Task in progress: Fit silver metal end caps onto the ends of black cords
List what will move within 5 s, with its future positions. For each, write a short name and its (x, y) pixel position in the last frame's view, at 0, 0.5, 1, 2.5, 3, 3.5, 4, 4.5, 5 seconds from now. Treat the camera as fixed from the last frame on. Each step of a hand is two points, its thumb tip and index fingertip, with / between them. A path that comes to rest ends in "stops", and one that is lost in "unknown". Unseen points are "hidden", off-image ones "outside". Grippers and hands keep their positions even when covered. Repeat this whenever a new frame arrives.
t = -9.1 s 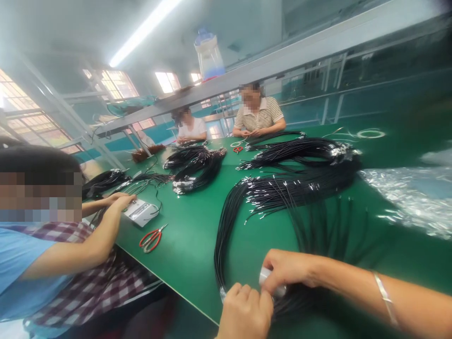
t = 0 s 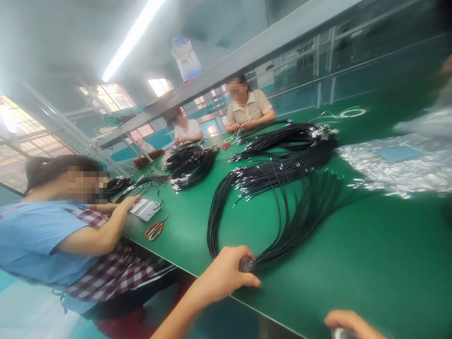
bundle of black cords: (247, 266) (246, 273) (247, 275) (247, 275) (249, 274) (248, 275) (244, 274) (244, 278) (247, 272)
left hand: (260, 280)/(254, 269) (245, 269)/(251, 267) (244, 263)/(251, 260) (237, 260)/(243, 265) stops

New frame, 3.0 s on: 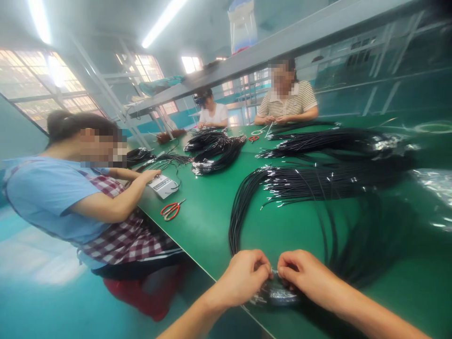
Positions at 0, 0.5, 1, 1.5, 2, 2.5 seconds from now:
bundle of black cords: (279, 294) (277, 293) (270, 290) (269, 294) (277, 291) (278, 293)
right hand: (284, 273)/(284, 282) (279, 281)/(280, 283) (275, 281)/(277, 282) (280, 277)/(280, 283) (278, 261)/(285, 268) (280, 275)/(282, 281)

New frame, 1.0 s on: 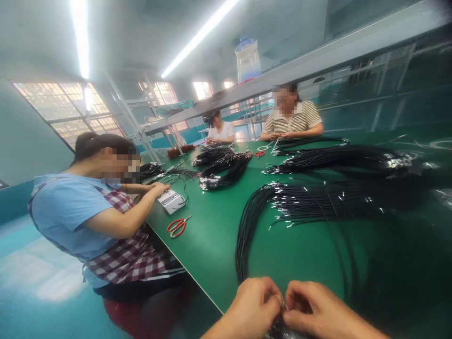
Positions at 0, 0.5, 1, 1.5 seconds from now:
bundle of black cords: (284, 329) (283, 334) (292, 331) (293, 335)
right hand: (289, 318)/(291, 319) (295, 313)/(294, 321) (291, 293)/(299, 302) (294, 311)/(297, 318)

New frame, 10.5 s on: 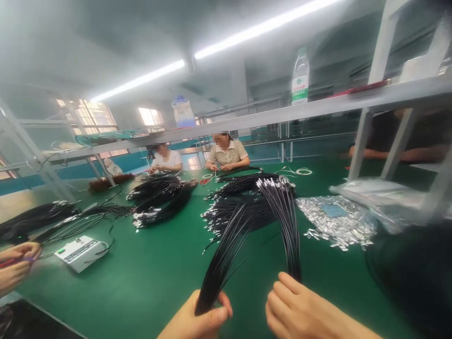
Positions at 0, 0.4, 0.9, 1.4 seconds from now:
bundle of black cords: (237, 301) (222, 331) outside outside
left hand: (226, 304)/(227, 311) (215, 287)/(209, 290) (214, 277)/(207, 275) (177, 251)/(173, 259)
right hand: (274, 307)/(271, 311) (274, 301)/(273, 314) (280, 301)/(269, 304) (285, 294)/(271, 293)

